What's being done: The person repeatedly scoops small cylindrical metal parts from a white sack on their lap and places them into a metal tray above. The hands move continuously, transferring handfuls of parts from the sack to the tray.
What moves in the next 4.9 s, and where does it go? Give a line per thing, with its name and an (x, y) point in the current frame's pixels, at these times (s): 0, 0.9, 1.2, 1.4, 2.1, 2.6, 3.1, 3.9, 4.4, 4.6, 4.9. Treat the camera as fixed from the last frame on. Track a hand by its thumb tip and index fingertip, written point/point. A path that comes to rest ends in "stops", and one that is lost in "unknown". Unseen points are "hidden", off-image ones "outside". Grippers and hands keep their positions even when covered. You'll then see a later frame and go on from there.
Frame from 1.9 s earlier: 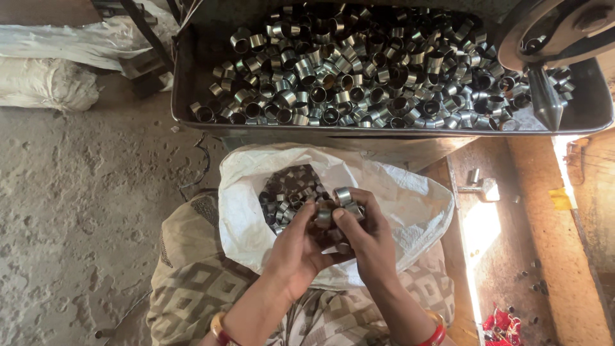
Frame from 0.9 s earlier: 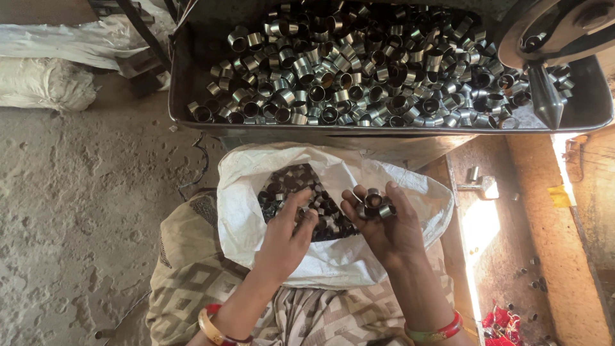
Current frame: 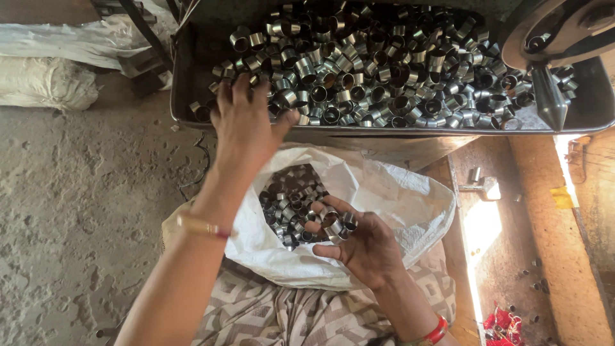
handful of steel rings: (336, 224) (353, 231) (355, 230) (359, 228) (354, 219) (372, 215) (366, 222) hidden hidden hidden hidden
handful of steel rings: hidden (220, 74) (252, 111) (290, 173) (329, 229) (321, 235) (320, 236) (318, 232) (313, 210) hidden hidden
left hand: (300, 116)/(271, 79) (205, 48)/(210, 46) (235, 99)/(256, 83) (272, 152)/(299, 137) (312, 220)/(341, 223) (317, 220)/(334, 217) (316, 220)/(331, 219) (312, 219)/(329, 207) (313, 209)/(315, 190) (293, 220)/(288, 206) (287, 220)/(299, 214)
right hand: (359, 211)/(326, 203) (367, 199)/(342, 209) (368, 200)/(344, 209) (374, 199)/(350, 210) (376, 205)/(346, 216) (374, 216)/(367, 192) (376, 219)/(375, 216) (566, 239)/(561, 233) (376, 181)/(390, 159) (425, 115)/(468, 87) (461, 93)/(516, 71)

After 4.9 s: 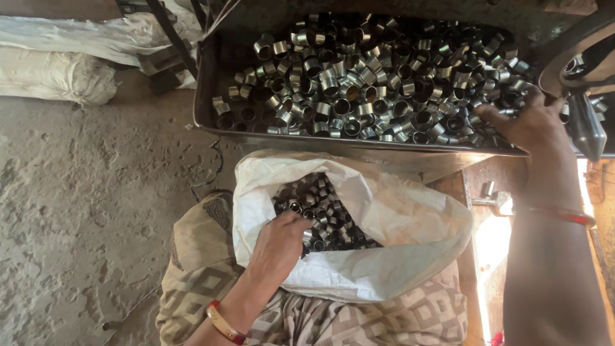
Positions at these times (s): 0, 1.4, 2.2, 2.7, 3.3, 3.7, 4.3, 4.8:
handful of steel rings: hidden (345, 207) (326, 218) hidden hidden hidden hidden hidden
handful of steel rings: hidden hidden hidden hidden (229, 87) (287, 134) (342, 216) (325, 221)
handful of steel rings: hidden hidden hidden hidden hidden (548, 110) (456, 149) hidden
left hand: (296, 229)/(308, 222) (323, 189)/(345, 194) (336, 220)/(336, 207) (260, 119)/(237, 74) (228, 76)/(223, 52) (271, 111)/(290, 109) (330, 188)/(350, 190) (312, 197)/(326, 199)
right hand: (479, 107)/(535, 88) (364, 195)/(359, 199) (381, 207)/(378, 193) (497, 125)/(525, 111) (489, 128)/(509, 112) (562, 106)/(563, 99) (477, 132)/(459, 131) (443, 152)/(421, 148)

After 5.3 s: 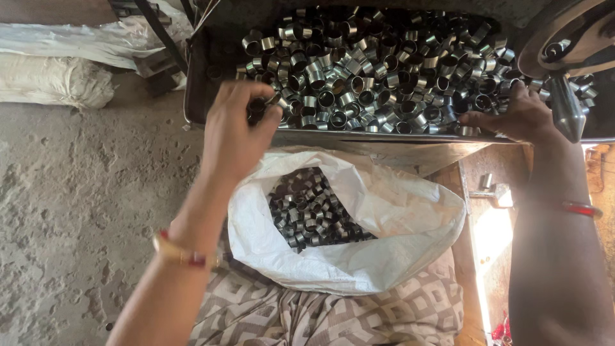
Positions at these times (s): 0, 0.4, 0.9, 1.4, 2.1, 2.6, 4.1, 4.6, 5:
handful of steel rings: hidden hidden (222, 84) (222, 69) (334, 193) (329, 228) (313, 220) (317, 217) (327, 221)
handful of steel rings: hidden hidden hidden (498, 97) (395, 153) (352, 210) hidden hidden hidden
handful of steel rings: hidden hidden hidden hidden hidden hidden (544, 112) (483, 124) (359, 204)
left hand: (279, 111)/(268, 96) (259, 120)/(248, 85) (266, 128)/(240, 81) (215, 66)/(219, 59) (323, 159)/(342, 162) (333, 221)/(342, 199) (299, 200)/(317, 198) (307, 196)/(320, 191) (330, 199)/(340, 193)
right hand: (463, 124)/(521, 89) (479, 117)/(511, 92) (451, 125)/(488, 86) (475, 115)/(495, 91) (417, 157)/(413, 153) (373, 206)/(361, 200) (569, 91)/(558, 89) (498, 114)/(475, 110) (373, 184)/(347, 184)

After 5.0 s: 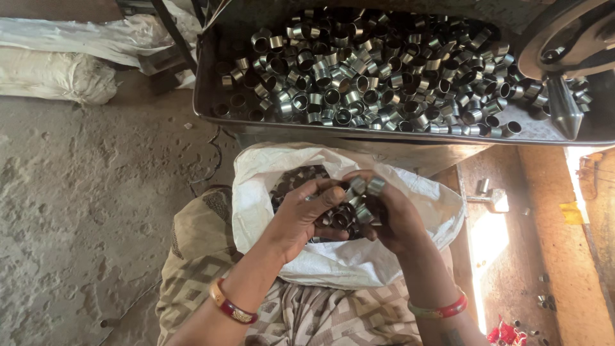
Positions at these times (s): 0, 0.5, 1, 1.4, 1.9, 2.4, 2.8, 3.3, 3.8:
handful of steel rings: (363, 199) (382, 207) (376, 207) (368, 206) hidden hidden hidden hidden hidden
handful of steel rings: hidden hidden hidden hidden hidden (248, 83) (242, 78) (306, 162) (323, 214)
handful of steel rings: hidden hidden hidden hidden hidden hidden hidden (535, 137) (450, 194)
left hand: (337, 190)/(344, 188) (313, 194)/(323, 194) (309, 202)/(315, 199) (293, 180)/(301, 174) (269, 116)/(242, 53) (256, 92)/(255, 69) (203, 53)/(230, 56) (290, 156)/(301, 136) (313, 211)/(325, 190)
right hand: (377, 180)/(352, 180) (395, 191)/(369, 191) (392, 193)/(365, 189) (374, 197)/(359, 184) (466, 122)/(506, 89) (474, 123)/(493, 102) (531, 82)/(527, 84) (556, 134)/(543, 112) (477, 188)/(452, 171)

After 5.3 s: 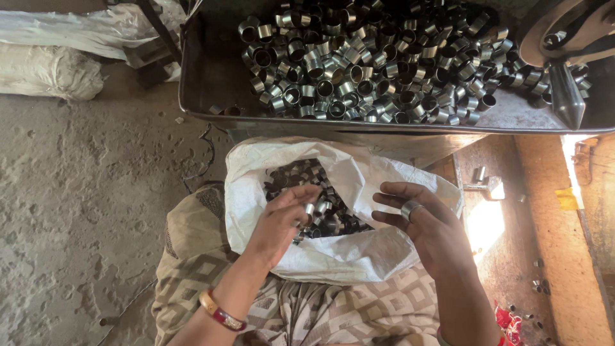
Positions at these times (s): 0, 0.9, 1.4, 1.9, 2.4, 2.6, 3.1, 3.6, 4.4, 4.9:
handful of steel rings: hidden hidden hidden hidden (238, 82) (323, 157) (335, 203) (309, 215) hidden hidden
handful of steel rings: hidden hidden hidden hidden (514, 85) (526, 88) (375, 200) (410, 190) (374, 219) (378, 211)
handful of steel rings: hidden hidden hidden hidden hidden hidden hidden hidden (254, 84) (274, 90)
left hand: (306, 213)/(317, 192) (286, 114)/(241, 89) (256, 114)/(243, 94) (266, 122)/(257, 98) (226, 56)/(233, 60) (310, 126)/(312, 129) (319, 185)/(333, 176) (316, 210)/(315, 197) (264, 114)/(243, 67) (271, 87)/(274, 88)
right hand: (410, 204)/(390, 190) (476, 105)/(502, 94) (454, 125)/(486, 94) (461, 129)/(480, 89) (526, 84)/(528, 72) (534, 78)/(530, 75) (378, 198)/(362, 174) (412, 187)/(395, 165) (376, 216)/(360, 203) (385, 203)/(366, 194)

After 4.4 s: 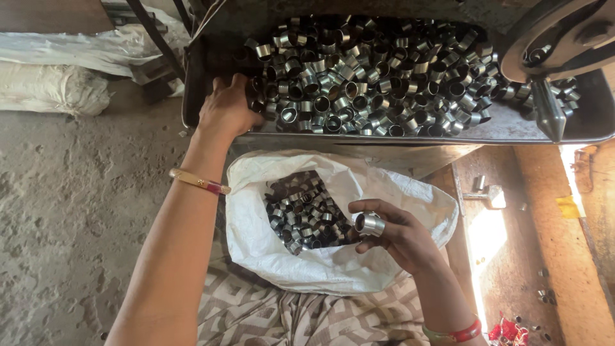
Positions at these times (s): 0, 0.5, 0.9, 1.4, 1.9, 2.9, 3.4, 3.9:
handful of steel rings: (368, 223) (372, 215) (375, 207) (378, 204) (361, 213) (336, 236) (308, 227) (311, 221)
handful of steel rings: (252, 94) (269, 99) (329, 180) (320, 217) (328, 229) hidden hidden hidden
left hand: (261, 123)/(241, 79) (266, 97)/(269, 98) (317, 170)/(335, 159) (308, 214)/(327, 198) (317, 220)/(334, 211) (346, 244)/(350, 228) (304, 209)/(314, 203) (298, 203)/(312, 201)
right hand: (370, 220)/(355, 208) (378, 207)/(360, 198) (385, 203)/(362, 189) (390, 199)/(366, 188) (364, 210)/(349, 193) (350, 237)/(342, 217) (434, 116)/(493, 82) (485, 94)/(489, 84)

